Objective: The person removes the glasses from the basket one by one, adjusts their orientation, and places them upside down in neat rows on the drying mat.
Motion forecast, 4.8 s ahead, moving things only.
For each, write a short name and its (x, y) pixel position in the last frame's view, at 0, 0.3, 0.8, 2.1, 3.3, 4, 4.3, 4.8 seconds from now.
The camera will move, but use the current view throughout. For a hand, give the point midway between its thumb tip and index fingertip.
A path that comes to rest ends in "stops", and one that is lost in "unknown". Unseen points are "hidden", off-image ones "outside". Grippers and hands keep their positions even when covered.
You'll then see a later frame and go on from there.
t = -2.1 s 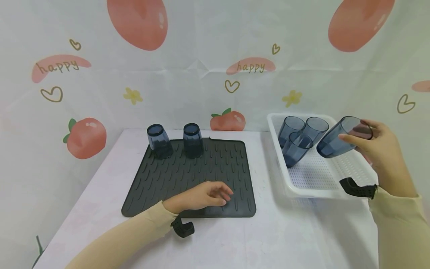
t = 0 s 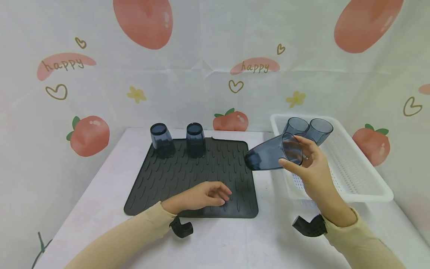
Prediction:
blue translucent glass: (273, 153) (267, 160) (259, 166) (248, 175) (244, 177) (237, 175) stops
left hand: (226, 200) (226, 200) (224, 199) (229, 177) (231, 181) (225, 177) (224, 176) (221, 174)
right hand: (287, 150) (279, 156) (271, 162) (261, 171) (257, 173) (255, 174) (255, 174) (255, 178)

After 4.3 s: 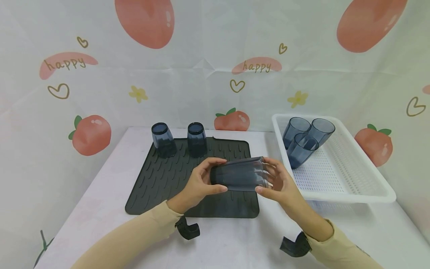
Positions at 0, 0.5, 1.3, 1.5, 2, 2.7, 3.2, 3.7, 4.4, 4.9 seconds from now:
blue translucent glass: (239, 175) (236, 174) (231, 167) (231, 167) (227, 164) (227, 161) (226, 158) (225, 153) (221, 144) (222, 141)
left hand: (225, 176) (222, 174) (217, 169) (216, 167) (212, 160) (218, 156) (219, 150) (221, 143) (220, 133) (222, 129)
right hand: (256, 175) (256, 178) (248, 203) (248, 204) (247, 205) stops

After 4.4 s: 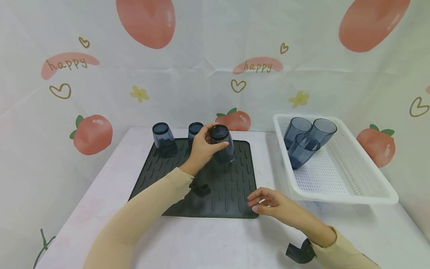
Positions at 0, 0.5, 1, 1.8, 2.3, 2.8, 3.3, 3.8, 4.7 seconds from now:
left hand: (220, 133) (223, 129) (227, 130) stops

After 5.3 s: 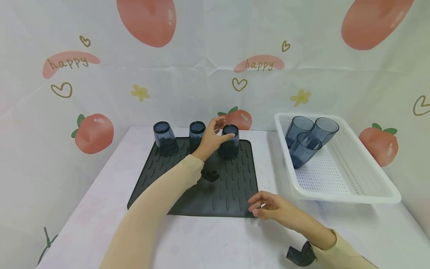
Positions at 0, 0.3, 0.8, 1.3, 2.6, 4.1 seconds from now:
left hand: (228, 126) (223, 125) (217, 131) (222, 151) (229, 192) (229, 199)
right hand: (250, 209) (250, 210) (250, 210) (249, 210) (250, 209) (272, 153)

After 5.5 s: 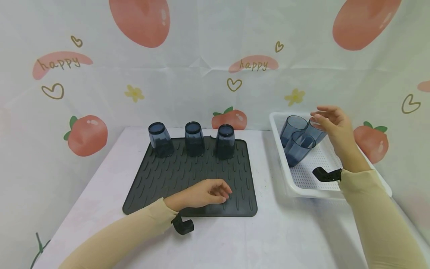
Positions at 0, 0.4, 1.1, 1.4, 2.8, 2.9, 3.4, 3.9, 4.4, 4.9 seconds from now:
blue translucent glass: (299, 149) (299, 149) (299, 149) (299, 149) (298, 149) (298, 149) (299, 149) (300, 150) (307, 145) (311, 140)
right hand: (316, 113) (312, 121) (307, 129) (306, 132) (300, 141) (300, 141) (300, 142) (302, 142) (310, 135) (314, 130)

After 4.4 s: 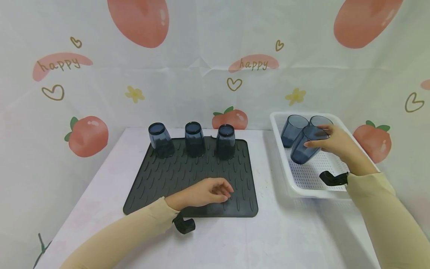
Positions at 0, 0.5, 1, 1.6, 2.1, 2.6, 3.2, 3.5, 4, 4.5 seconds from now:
blue translucent glass: (308, 145) (311, 140) (315, 132) (304, 132) (288, 142) (274, 151) (260, 160) (253, 164) (245, 167) (241, 170)
left hand: (228, 197) (228, 197) (227, 198) (226, 193) (226, 182) (227, 175) (230, 171) stops
right hand: (311, 134) (315, 129) (320, 124) (316, 127) (299, 137) (284, 146) (271, 157) (265, 160) (260, 164) (256, 166)

